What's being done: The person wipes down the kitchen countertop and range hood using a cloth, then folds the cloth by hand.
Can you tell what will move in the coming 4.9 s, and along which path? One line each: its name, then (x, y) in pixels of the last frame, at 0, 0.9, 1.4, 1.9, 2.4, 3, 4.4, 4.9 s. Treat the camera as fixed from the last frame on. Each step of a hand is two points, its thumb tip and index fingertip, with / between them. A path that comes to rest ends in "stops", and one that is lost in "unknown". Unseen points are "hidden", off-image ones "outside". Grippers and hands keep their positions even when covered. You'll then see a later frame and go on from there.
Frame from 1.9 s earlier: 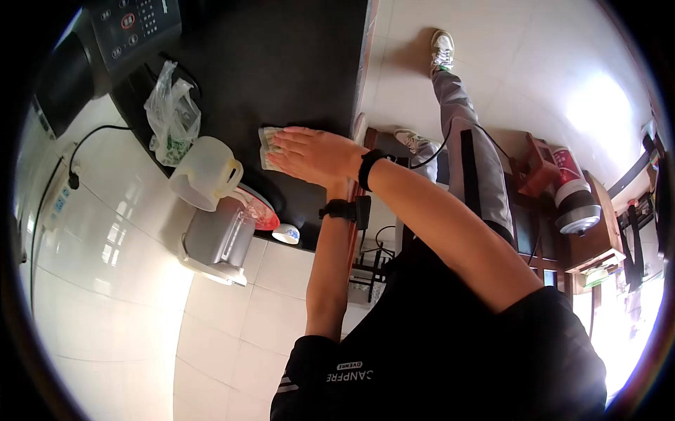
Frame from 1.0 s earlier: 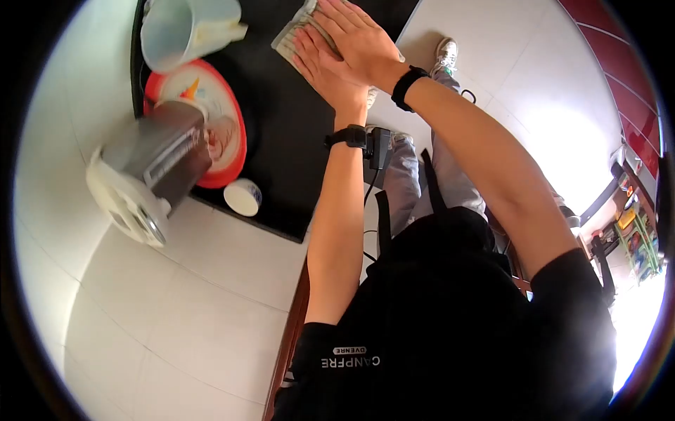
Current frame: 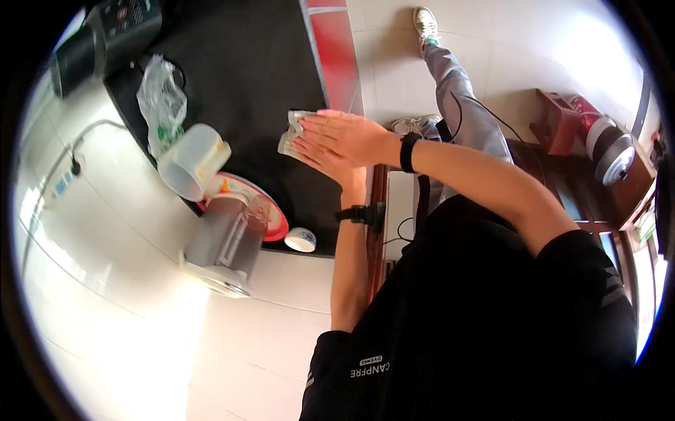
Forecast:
grey-beige striped cloth: (295, 135) outside (320, 19) (329, 157) (328, 166) outside outside hidden
left hand: (345, 132)/(305, 130) outside outside (359, 165)/(326, 159) (374, 170)/(331, 161) outside outside unknown
right hand: (324, 152)/(307, 131) outside outside (327, 169)/(341, 142) (344, 155)/(347, 148) outside outside unknown

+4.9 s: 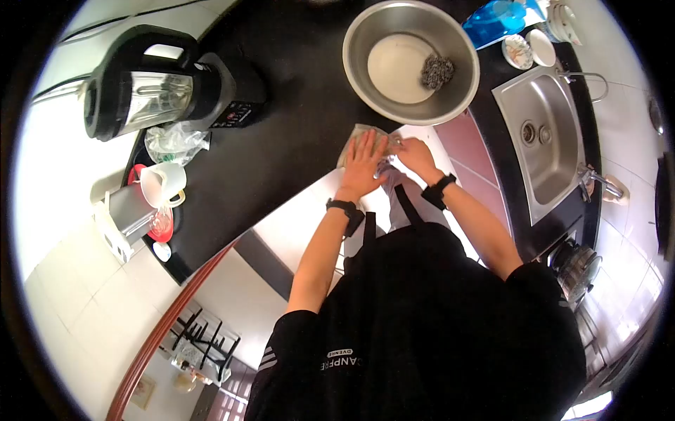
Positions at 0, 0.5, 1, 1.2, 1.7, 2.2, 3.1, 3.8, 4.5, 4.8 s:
grey-beige striped cloth: (364, 144) (394, 243) (414, 309) (440, 315) (538, 345) hidden hidden hidden hidden (598, 381)
left hand: (384, 174)/(386, 137) (393, 250)/(397, 233) (397, 298)/(399, 291) (417, 299)/(418, 293) (538, 340)/(545, 338) unknown
right hand: (394, 147)/(401, 151) (400, 257)/(411, 253) (431, 323)/(433, 319) (453, 335)/(453, 330) (535, 346)/(547, 347) unknown

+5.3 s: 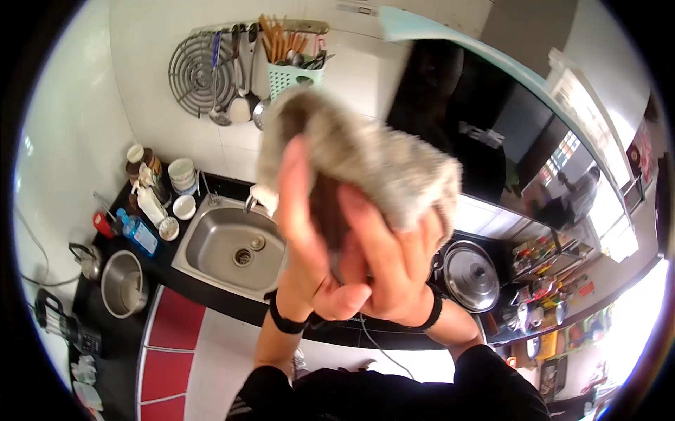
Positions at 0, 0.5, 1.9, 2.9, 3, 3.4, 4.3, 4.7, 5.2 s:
grey-beige striped cloth: (364, 158) (373, 92) (342, 264) (289, 366) (284, 372) (269, 412) (214, 413) (174, 398) (133, 361)
left hand: (351, 281)/(286, 143) (356, 145)/(375, 78) (351, 289)/(351, 267) (279, 362)/(276, 349) (277, 372)/(277, 358) (247, 402)/(250, 387) (191, 410)/(194, 400) (157, 401)/(163, 395) (124, 375)/(124, 366)
right hand: (350, 235)/(350, 197) (327, 198)/(317, 146) (350, 261)/(369, 225) (303, 362)/(303, 368) (305, 372)/(305, 377) (300, 402)/(297, 411) (240, 420)/(235, 414) (183, 396)/(182, 391) (154, 378)/(146, 370)

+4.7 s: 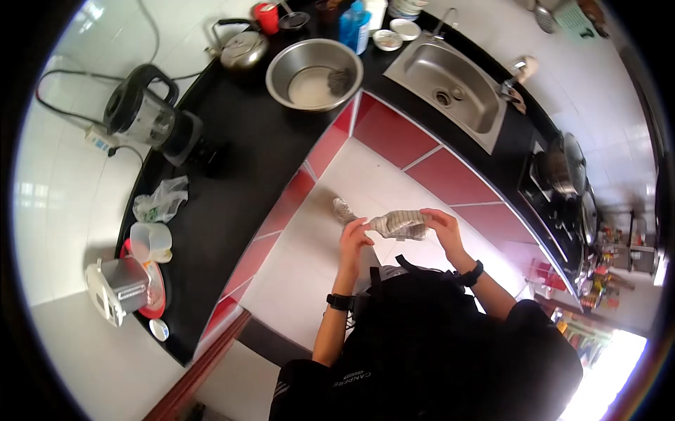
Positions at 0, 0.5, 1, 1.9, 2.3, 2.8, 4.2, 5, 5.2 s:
grey-beige striped cloth: (401, 224) (352, 165) (476, 225) (505, 167) (502, 158) (512, 130) (506, 146) (489, 176) (493, 178)
left hand: (361, 230)/(367, 222) (314, 188)/(312, 175) (461, 205)/(460, 200) (510, 183)/(507, 169) (510, 171)/(504, 158) (518, 139)/(512, 125) (514, 156)/(507, 147) (483, 215)/(473, 206) (439, 237)/(430, 229)
right hand: (427, 220)/(421, 214) (395, 192)/(383, 179) (485, 260)/(486, 247) (497, 184)/(508, 169) (498, 176)/(506, 159) (505, 146)/(514, 125) (498, 166)/(511, 148) (490, 190)/(496, 179) (487, 192)/(499, 179)

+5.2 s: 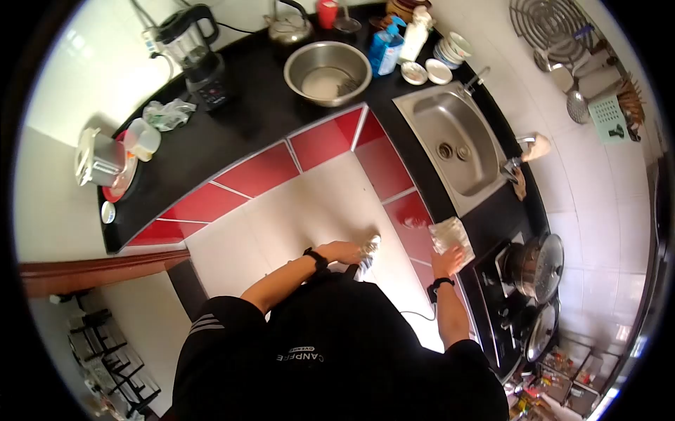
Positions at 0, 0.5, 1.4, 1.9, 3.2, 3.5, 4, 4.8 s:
grey-beige striped cloth: (451, 241) (435, 235) (414, 246) (379, 248) (217, 384) (257, 390) (274, 420) (200, 376)
left hand: (360, 262)/(359, 252) (317, 260)/(315, 249) (422, 234)/(413, 190) (334, 259)/(333, 231) (216, 386)/(204, 382) (250, 398)/(237, 394) outside/(254, 420) (202, 394)/(197, 391)
right hand: (438, 251)/(457, 245) (431, 247)/(438, 243) (418, 247)/(415, 232) (381, 255)/(388, 248) (221, 289)/(212, 276) (240, 368)/(227, 357) (270, 417)/(268, 410) (202, 363)/(197, 360)

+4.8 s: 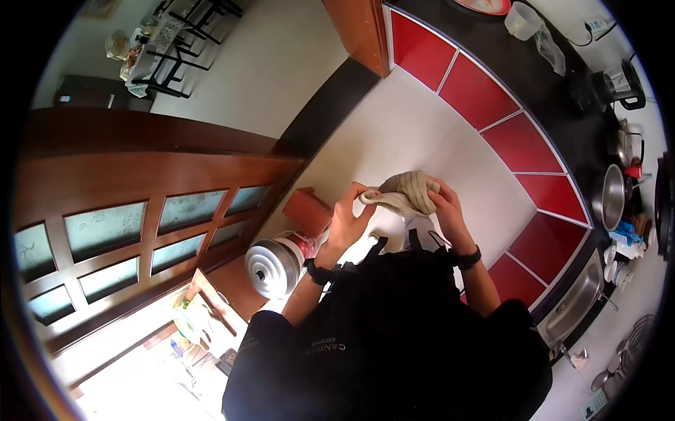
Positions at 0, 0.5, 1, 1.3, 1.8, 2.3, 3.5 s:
grey-beige striped cloth: (406, 194) (433, 148) (429, 130) (423, 104) (331, 63) (305, 67) (414, 12)
left hand: (374, 204)/(372, 193) (407, 150)/(406, 141) (414, 134)/(415, 125) (386, 114)/(387, 107) (314, 74)/(312, 69) (284, 83)/(280, 76) (378, 2)/outside
right hand: (429, 192)/(420, 179) (441, 143)/(426, 145) (429, 119)/(417, 123) (436, 94)/(422, 97) (340, 47)/(334, 46) (318, 47)/(314, 48) (436, 10)/(441, 15)

